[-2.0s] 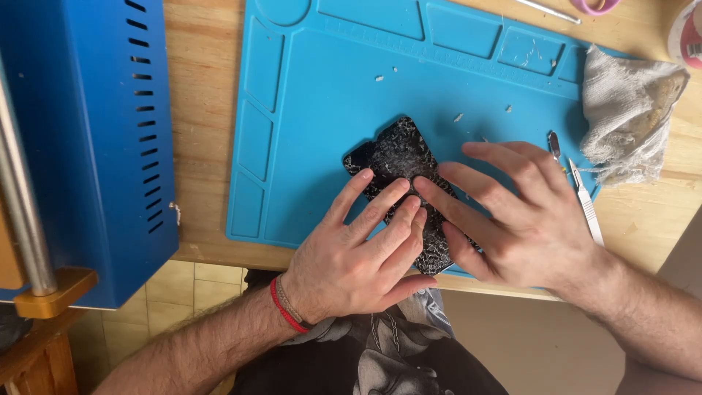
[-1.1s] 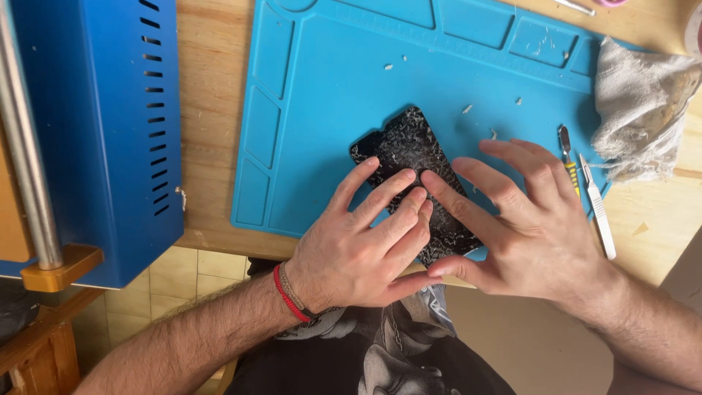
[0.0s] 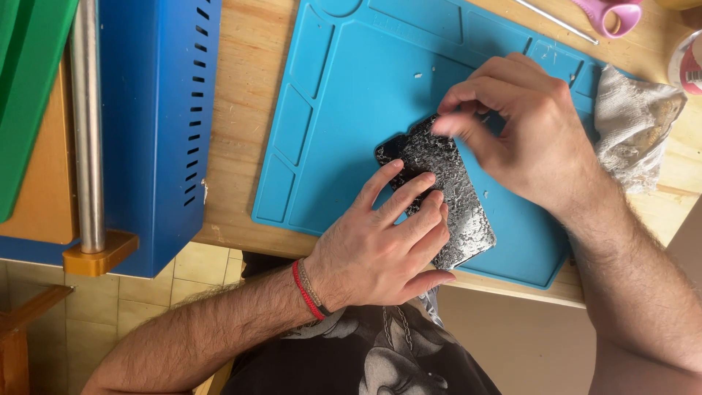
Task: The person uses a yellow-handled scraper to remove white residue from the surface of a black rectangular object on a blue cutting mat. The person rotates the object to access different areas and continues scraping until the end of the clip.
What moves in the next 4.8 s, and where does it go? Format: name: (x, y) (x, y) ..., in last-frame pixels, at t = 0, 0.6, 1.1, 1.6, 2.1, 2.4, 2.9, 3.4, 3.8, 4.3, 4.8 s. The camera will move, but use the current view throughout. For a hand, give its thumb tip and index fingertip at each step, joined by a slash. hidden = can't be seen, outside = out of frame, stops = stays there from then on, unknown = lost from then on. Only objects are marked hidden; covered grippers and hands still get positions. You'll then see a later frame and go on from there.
black phone screen with white residue: (435, 192) (438, 193) (437, 192) (440, 193) (441, 193) (444, 199) (445, 197) (445, 198) (456, 199) (465, 209) (455, 201)
left hand: (459, 278)/(439, 219) (461, 276)/(443, 215) (461, 277)/(444, 214) (465, 279)/(444, 217) (469, 294)/(447, 216) (470, 300)/(447, 218) (471, 296)/(449, 216) (470, 293)/(447, 215) (481, 287)/(453, 220) (458, 192)/(478, 186) (426, 240)/(480, 181)
right hand: (430, 123)/(447, 110) (450, 95)/(449, 112) (453, 91)/(455, 104) (474, 91)/(455, 107) (438, 101)/(450, 106) (482, 76)/(483, 75) (471, 106)/(459, 103) (486, 110)/(464, 119) (552, 123)/(549, 77) (567, 214)/(595, 211) (570, 217)/(579, 223)

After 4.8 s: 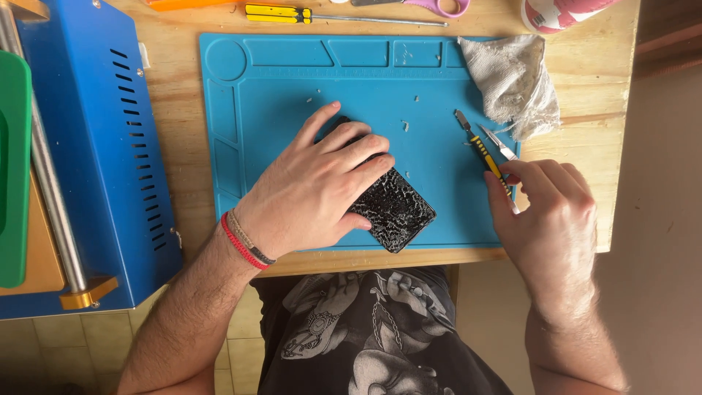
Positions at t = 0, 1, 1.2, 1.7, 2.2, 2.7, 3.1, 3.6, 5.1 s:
black phone screen with white residue: (375, 189) (382, 196) (375, 208) (311, 174) (322, 176) (371, 181) (316, 150) (349, 195) (350, 183)
yellow and black handled scraper: (490, 163) (453, 242) (461, 244) (492, 182) (466, 140) (476, 104) (431, 157) (451, 189) (493, 232)
left hand: (367, 230)/(383, 166) (361, 253)/(390, 163) (362, 244)/(379, 176) (323, 195)/(282, 150) (341, 203)/(280, 155) (328, 208)/(326, 186) (306, 185)/(303, 193) (288, 200)/(277, 128) (369, 212)/(362, 172)
right hand: (496, 173)/(503, 175) (394, 252)/(451, 242) (404, 261)/(456, 244) (432, 213)/(467, 154) (405, 178)/(456, 180) (411, 158)/(467, 146) (380, 211)/(421, 192) (407, 231)/(453, 212) (459, 213)/(455, 198)

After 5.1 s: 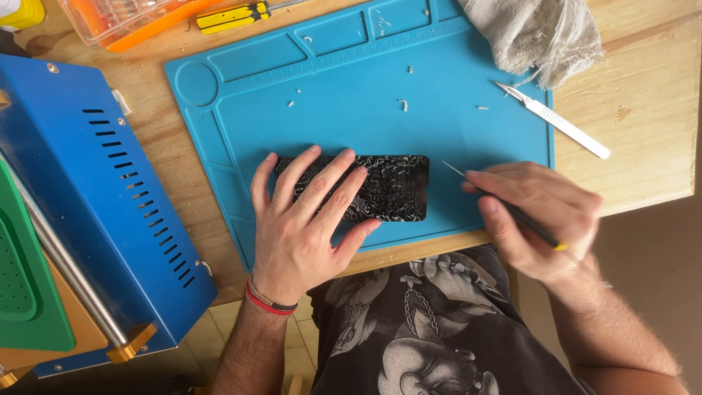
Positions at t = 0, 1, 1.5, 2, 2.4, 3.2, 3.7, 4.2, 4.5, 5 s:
yellow and black handled scraper: (524, 218) (460, 226) (459, 230) (459, 217) (557, 219) (482, 229) (466, 232) (474, 229) stops
left hand: (380, 214)/(364, 172) (383, 216)/(366, 175) (383, 216)/(366, 175) (373, 227)/(397, 192) (395, 229)/(421, 183) (420, 230)/(419, 182) (430, 238)/(417, 182) (436, 251)/(420, 181) (433, 254)/(420, 181) (442, 247)/(420, 182)
right hand: (482, 199)/(475, 180) (427, 208)/(426, 191) (427, 211)/(427, 191) (431, 200)/(427, 181) (573, 202)/(499, 186) (441, 186)/(443, 188) (429, 199)/(432, 189) (433, 197)/(442, 189) stops

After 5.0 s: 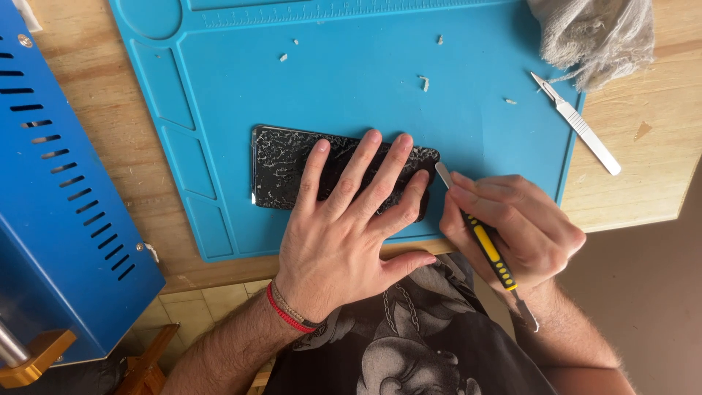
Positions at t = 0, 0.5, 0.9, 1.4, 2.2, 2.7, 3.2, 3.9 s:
yellow and black handled scraper: (487, 244) (481, 238) (482, 233) (487, 229) (498, 223) (497, 224) (494, 225) (485, 225)
right hand: (444, 197)/(454, 192) (440, 192)/(450, 187) (440, 187)/(446, 183) (438, 191)/(445, 182) (443, 187)/(449, 179) (444, 190)/(448, 179) (443, 185)/(447, 181) (435, 188)/(441, 178)

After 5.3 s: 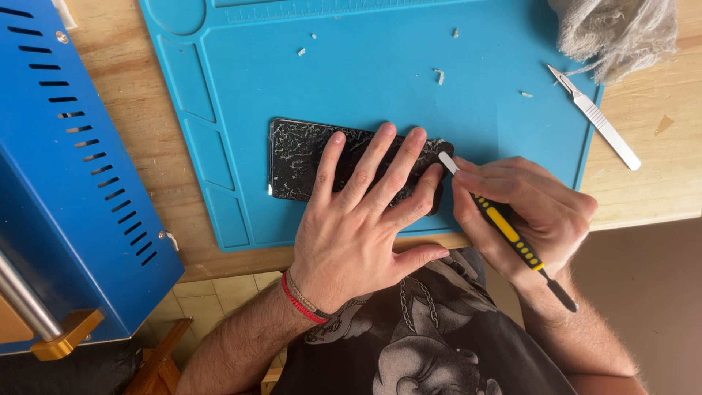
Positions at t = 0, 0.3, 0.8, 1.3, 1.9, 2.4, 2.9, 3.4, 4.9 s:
yellow and black handled scraper: (503, 225) (500, 220) (499, 221) (496, 218) (496, 221) (506, 227) (503, 229) (508, 235) (479, 226)
left hand: (456, 252)/(437, 171) (456, 253)/(437, 173) (455, 251)/(438, 172) (455, 254)/(438, 171) (455, 253)/(439, 172) (458, 259)/(441, 172) (416, 189)/(398, 182) (428, 219)/(402, 193) (419, 204)/(400, 196)
right hand: (453, 187)/(459, 183) (448, 182)/(455, 176) (448, 184)/(452, 176) (448, 181)/(451, 175) (448, 180)/(450, 178) (450, 190)/(454, 182) (449, 189)/(452, 188) (453, 195)/(459, 191) (434, 178)/(434, 175)

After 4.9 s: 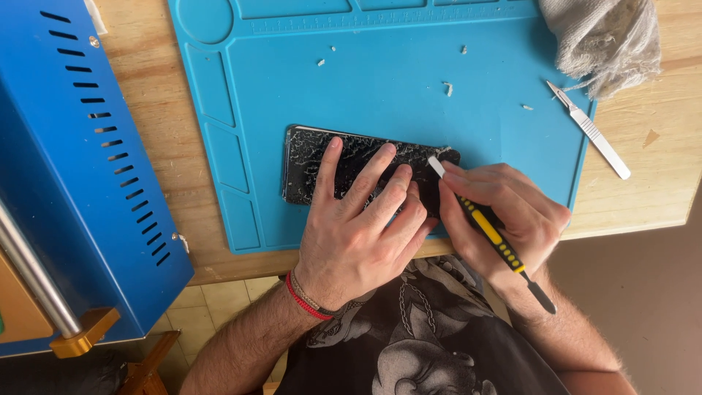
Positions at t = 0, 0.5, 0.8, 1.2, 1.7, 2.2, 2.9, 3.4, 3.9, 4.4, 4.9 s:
yellow and black handled scraper: (488, 229) (481, 231) (486, 253) (479, 245) (475, 243) (474, 239) (478, 244) (484, 239) (538, 237) (586, 229) (637, 238)
right hand: (444, 184)/(445, 181) (436, 188)/(439, 184) (439, 204)/(442, 208) (434, 203)/(437, 199) (430, 205)/(430, 198) (431, 196)/(433, 190) (434, 197)/(439, 196) (435, 194)/(440, 191) (478, 192)/(483, 193) (523, 185)/(520, 177) (562, 180)/(538, 209)

